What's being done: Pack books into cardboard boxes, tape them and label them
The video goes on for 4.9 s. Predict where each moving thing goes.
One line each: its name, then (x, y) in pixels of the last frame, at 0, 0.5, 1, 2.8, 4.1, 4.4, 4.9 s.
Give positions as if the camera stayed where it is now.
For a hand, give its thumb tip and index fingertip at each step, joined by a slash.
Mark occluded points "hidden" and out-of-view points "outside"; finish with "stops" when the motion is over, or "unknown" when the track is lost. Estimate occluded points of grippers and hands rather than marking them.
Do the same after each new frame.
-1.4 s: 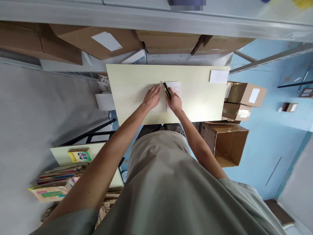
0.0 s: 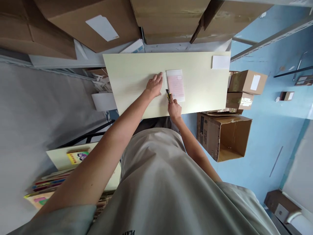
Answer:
yellow and black utility knife: (169, 97) (172, 112) (171, 97) outside stops
small pink book: (176, 86) (176, 86) (176, 86) (176, 86) (174, 73) (169, 62) (179, 76)
translucent white wrapping sheet: (175, 84) (175, 84) (175, 84) (174, 84) (171, 71) (167, 58) (179, 76)
left hand: (169, 95)/(165, 77) (172, 89)/(163, 75) (159, 106)/(158, 93) (172, 94)/(172, 88) (165, 78)/(165, 79) (177, 80)/(177, 83) (172, 77)/(166, 79)
right hand: (170, 103)/(170, 94) (175, 119)/(173, 109) (172, 103)/(173, 92) (178, 87)/(179, 86) (189, 69)/(181, 64) (173, 69)/(170, 78) (190, 68)/(193, 80)

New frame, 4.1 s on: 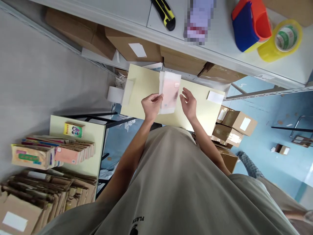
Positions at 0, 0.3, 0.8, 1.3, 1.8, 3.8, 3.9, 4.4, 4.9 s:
small pink book: (169, 93) (166, 85) (169, 96) (174, 100) (183, 101) (140, 84) stops
translucent white wrapping sheet: (169, 91) (167, 82) (170, 96) (175, 101) (183, 100) (141, 83) (140, 84) (138, 81) (138, 81)
left hand: (162, 94)/(162, 95) (171, 99)/(171, 100) (163, 95)/(162, 95) (168, 98)/(166, 99) (174, 101)/(172, 92) unknown
right hand: (178, 94)/(178, 89) (166, 90)/(165, 95) (177, 93)/(181, 102) (187, 102)/(183, 103) (193, 101)/(189, 96) (149, 89)/(149, 85) (150, 90)/(151, 86) (158, 96)/(158, 95) (157, 97)/(160, 98)

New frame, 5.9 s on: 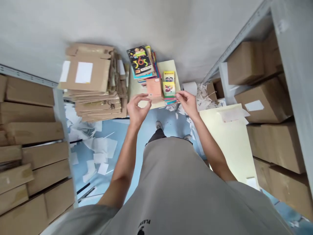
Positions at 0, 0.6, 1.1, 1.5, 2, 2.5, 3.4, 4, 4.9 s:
small brown cardboard box: (87, 69) (93, 71) (69, 26) (193, 83) (230, 135) (236, 150) (240, 157) stops
left hand: (149, 100)/(149, 101) (107, 92)/(103, 82) outside/(16, 43) (130, 51)/(142, 48) (230, 120)/(226, 115) (237, 140)/(239, 137) (243, 147)/(237, 141) (232, 146)/(234, 146) (237, 144)/(242, 142)
right hand: (177, 94)/(173, 93) (116, 83)/(124, 86) (134, 47)/(142, 39) (214, 97)/(221, 92) (244, 157)/(242, 158) (243, 167)/(236, 164) (262, 179)/(246, 173) (251, 178)/(244, 170) (253, 174)/(250, 168)

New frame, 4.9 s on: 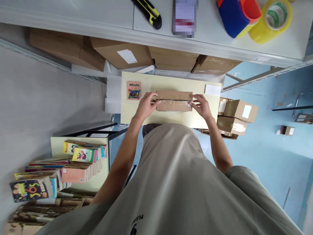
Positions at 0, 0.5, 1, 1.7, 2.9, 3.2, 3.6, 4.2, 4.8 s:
small brown cardboard box: (174, 101) (174, 101) (175, 101) (175, 102) (175, 98) (176, 98) (176, 95) stops
orange and blue tape dispenser: (238, 15) (238, 15) (238, 15) (238, 15) (238, 15) (238, 15) (238, 15) (233, 7) (174, 88)
left hand: (159, 103)/(158, 97) (159, 99)/(158, 98) (160, 98)/(159, 95) (162, 99)/(162, 96) (162, 94)/(158, 92) (160, 92)/(158, 84) (164, 68)/(165, 59) (220, 36)/(222, 28) (170, 100)/(168, 99)
right hand: (189, 103)/(189, 97) (189, 100)/(188, 99) (189, 99)/(189, 96) (189, 100)/(188, 97) (190, 98)/(189, 97) (190, 94)/(193, 91) (195, 73)/(198, 65) (224, 3)/(229, 9) (173, 96)/(173, 94)

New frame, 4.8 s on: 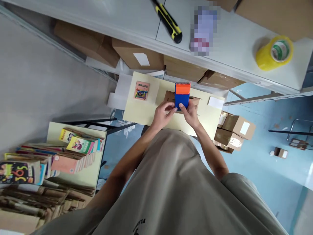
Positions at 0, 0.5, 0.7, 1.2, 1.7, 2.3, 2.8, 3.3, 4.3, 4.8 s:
orange and blue tape dispenser: (182, 96) (173, 106) (169, 106) (160, 102) (158, 97) (172, 112) (153, 94) (180, 104) (169, 98) (169, 100)
left hand: (177, 106)/(174, 105) (166, 100)/(165, 100) (160, 100)/(161, 102) (149, 94)/(151, 95) (138, 93)/(142, 97) (144, 98)/(144, 103) (118, 102)/(118, 101) unknown
right hand: (180, 104)/(180, 101) (178, 116)/(182, 111) (174, 115)/(179, 109) (166, 114)/(173, 102) (164, 116)/(175, 106) (168, 121)/(182, 114) (167, 107)/(176, 105) (172, 112)/(183, 112) (164, 101)/(179, 101) (163, 103)/(178, 102)

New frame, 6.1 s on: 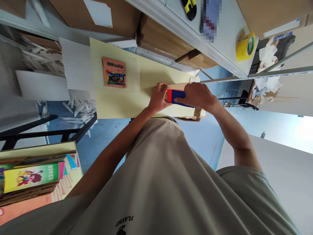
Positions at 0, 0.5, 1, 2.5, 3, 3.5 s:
small brown cardboard box: (178, 93) (179, 93) (181, 93) (195, 92) (193, 95) (181, 92)
orange and blue tape dispenser: (179, 97) (183, 93) (179, 91) (205, 86) (239, 33) (232, 33)
right hand: (174, 99)/(185, 94) (179, 96)/(187, 93) (177, 96)/(181, 90) (206, 90)/(204, 89) (238, 41)/(235, 38) (202, 78)/(201, 73)

